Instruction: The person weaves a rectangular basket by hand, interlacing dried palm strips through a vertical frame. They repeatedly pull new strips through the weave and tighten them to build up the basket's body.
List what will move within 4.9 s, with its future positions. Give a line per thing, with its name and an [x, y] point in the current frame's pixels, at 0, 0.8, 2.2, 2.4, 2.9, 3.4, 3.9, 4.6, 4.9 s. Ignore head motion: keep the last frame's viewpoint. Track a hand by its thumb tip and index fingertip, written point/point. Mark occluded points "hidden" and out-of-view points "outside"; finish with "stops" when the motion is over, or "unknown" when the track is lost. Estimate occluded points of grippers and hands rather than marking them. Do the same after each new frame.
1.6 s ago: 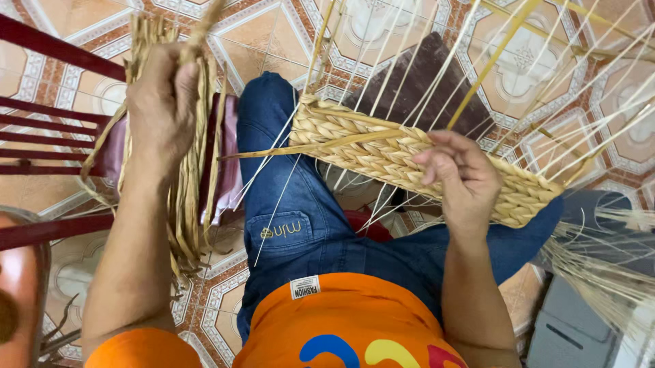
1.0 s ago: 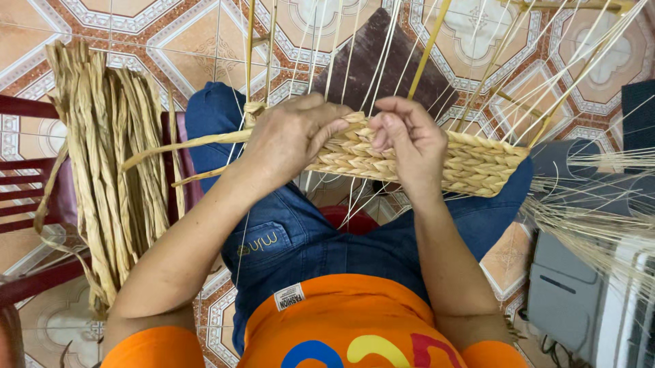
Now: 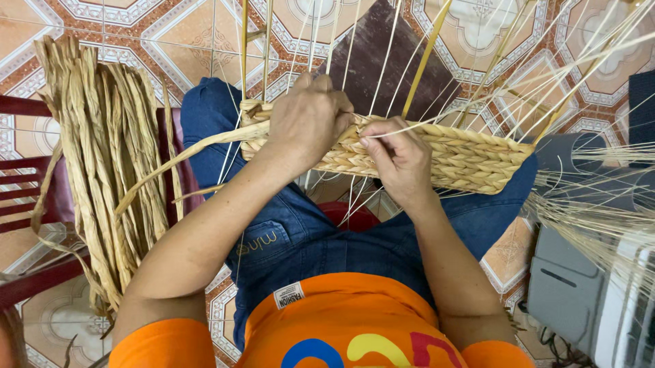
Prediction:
woven rectangular basket with frame: [394, 149] [384, 146] [381, 147] stops
long dried palm strip: [210, 141] [165, 171] [186, 151] [126, 85] [328, 21] [157, 145] [146, 109] [142, 127] [146, 173]
short dried palm strip: [205, 190] [184, 123] [177, 90] [124, 39] [178, 44] [257, 119] [157, 102] [256, 22] [229, 115]
left hand: [347, 119]/[343, 111] [310, 115]/[309, 104] [292, 124]/[299, 112] [301, 97]/[289, 79] [312, 22]/[320, 72] [272, 101]/[255, 85] [288, 117]/[277, 100] [298, 75]/[305, 94] [265, 109]/[254, 88]
right hand: [365, 138]/[368, 135] [338, 120]/[341, 98] [334, 98]/[333, 86] [316, 108]/[316, 101] [339, 94]/[339, 90] [316, 91]/[316, 85] [299, 120]/[295, 93] [315, 90]/[308, 86] [299, 102]/[296, 91]

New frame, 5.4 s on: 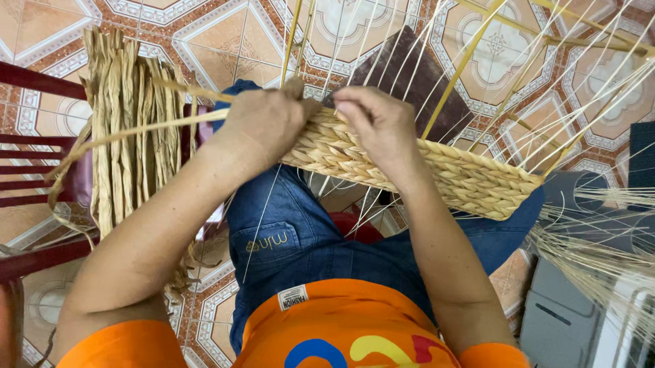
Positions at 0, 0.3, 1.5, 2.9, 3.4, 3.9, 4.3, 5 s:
long dried palm strip: [179, 123] [149, 48] [149, 123] [153, 129] [168, 133] [258, 29] [313, 40] [315, 30]
short dried palm strip: [210, 94] [197, 33] [283, 110] [220, 64] [197, 105] [202, 121] [205, 132] [243, 124]
left hand: [297, 121]/[306, 105] [317, 108]/[300, 94] [284, 101]/[268, 92] [292, 98]/[268, 58] [283, 125]/[285, 99] [284, 94]/[263, 86] [289, 88]/[283, 87] [275, 83]/[277, 80]
right hand: [343, 103]/[340, 95] [321, 107]/[322, 103] [328, 91]/[330, 88] [314, 107]/[305, 94] [334, 72]/[332, 76] [304, 89]/[307, 83] [314, 91]/[326, 69] [297, 95]/[294, 92]

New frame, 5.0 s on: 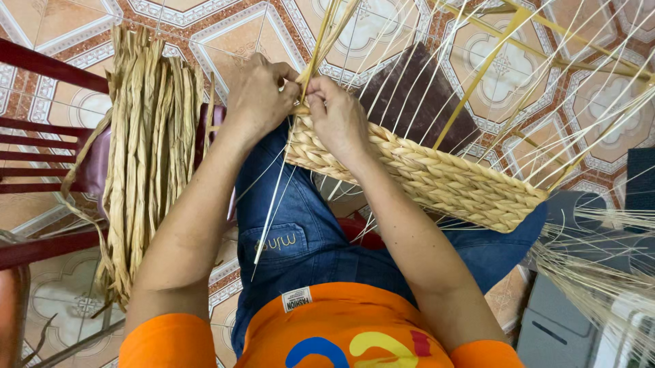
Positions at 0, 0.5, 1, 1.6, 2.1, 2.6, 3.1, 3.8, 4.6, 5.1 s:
long dried palm strip: [333, 36] [330, 38] [351, 48] [302, 62] [219, 97] [192, 38] [326, 36] [329, 34] [336, 40] [343, 40]
short dried palm strip: [260, 122] [287, 118] [274, 123] [261, 125] [261, 125] [247, 118] [253, 99] [263, 112] [317, 60] [316, 69]
left hand: [291, 84]/[292, 81] [288, 64]/[290, 75] [264, 69]/[262, 78] [260, 80]/[262, 82] [194, 68]/[206, 74] [139, 65]/[175, 51] [298, 111]/[292, 103] [295, 98]/[290, 99] [305, 91]/[313, 87] [294, 94]/[302, 82]
right hand: [311, 97]/[308, 94] [314, 99]/[321, 81] [312, 86]/[306, 74] [335, 89]/[328, 73] [375, 88]/[366, 78] [290, 112]/[282, 84] [309, 72]/[308, 72] [308, 76]/[304, 49] [343, 80]/[351, 50] [331, 94]/[333, 69]

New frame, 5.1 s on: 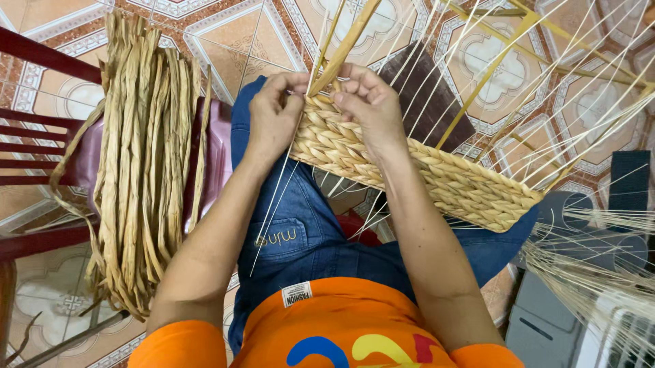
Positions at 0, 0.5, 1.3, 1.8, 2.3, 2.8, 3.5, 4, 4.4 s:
long dried palm strip: [350, 39] [404, 37] [432, 57] [384, 131] [450, 183] [455, 182] [366, 139] [398, 171] [398, 171]
short dried palm strip: [322, 66] [355, 130] [338, 122] [341, 118] [360, 110] [358, 85] [359, 95] [360, 101] [360, 101]
left hand: [300, 91]/[307, 80] [329, 92]/[329, 77] [331, 91]/[329, 92] [339, 85]/[344, 90] [344, 99]/[346, 101] [339, 89]/[338, 91] [312, 81]/[321, 64] [165, 129]/[149, 130] [158, 109]/[165, 109]
right hand: [337, 92]/[339, 67] [338, 128]/[336, 121] [338, 91]/[335, 90] [406, 145]/[412, 152] [379, 99]/[375, 91] [348, 102]/[342, 103] [372, 126]/[372, 124] [427, 239]/[414, 232] [483, 186]/[479, 175]

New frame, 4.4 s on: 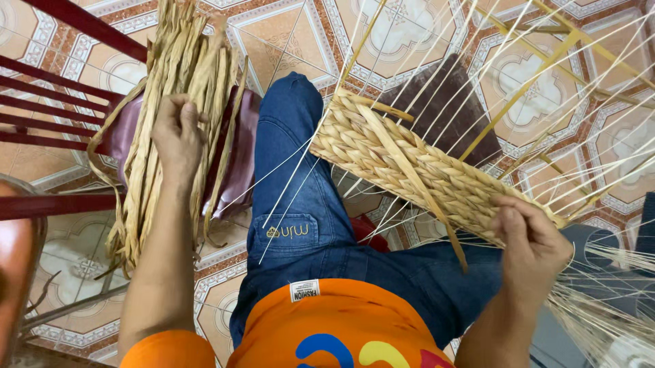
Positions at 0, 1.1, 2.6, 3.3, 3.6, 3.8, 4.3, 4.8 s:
long dried palm strip: [414, 179] [414, 179] [414, 179] [414, 179] [414, 179] [414, 179] [492, 198] [509, 115]
long dried palm strip: hidden [607, 207] [494, 110] [446, 147] [444, 153] [450, 141] [418, 130] [417, 143]
left hand: [192, 101]/[197, 101] [375, 103]/[374, 93] [389, 109]/[384, 107] [395, 103]/[395, 105] [409, 108]/[410, 113] [385, 74]/[384, 81] [402, 125]/[404, 121] [403, 114]/[400, 106]
right hand: [506, 206]/[502, 194] [645, 213]/outside [444, 127]/[443, 115] [447, 127]/[455, 105] [436, 151]/[442, 152] [448, 145]/[458, 136] [426, 131]/[424, 117] [425, 93]/[426, 90]

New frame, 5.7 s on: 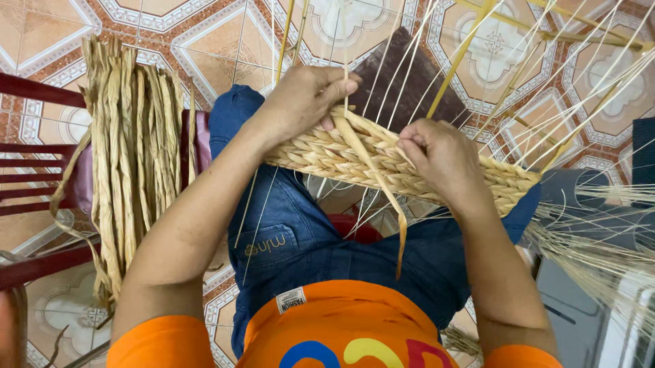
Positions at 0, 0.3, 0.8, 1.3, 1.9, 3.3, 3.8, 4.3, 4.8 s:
long dried palm strip: [394, 141] [384, 131] [375, 137] [366, 134] [415, 210] [467, 73] [520, 144] [486, 157] [498, 151]
long dried palm strip: [381, 182] [422, 206] [425, 156] [402, 114] [424, 148] [393, 149] [402, 204] [412, 205] [487, 68]
left hand: [352, 86]/[353, 85] [353, 103]/[354, 97] [354, 107]/[349, 102] [353, 104]/[350, 100] [367, 116]/[362, 115] [368, 104]/[366, 105] [382, 124]/[380, 123] [383, 111]/[377, 94] [382, 113]/[371, 115]
right hand: [399, 143]/[404, 137] [377, 173]/[368, 163] [380, 98]/[376, 95] [387, 100]/[380, 100] [411, 148]/[415, 145] [442, 105]/[435, 101] [451, 155]/[459, 136] [406, 181]/[414, 163] [414, 131]/[408, 123]

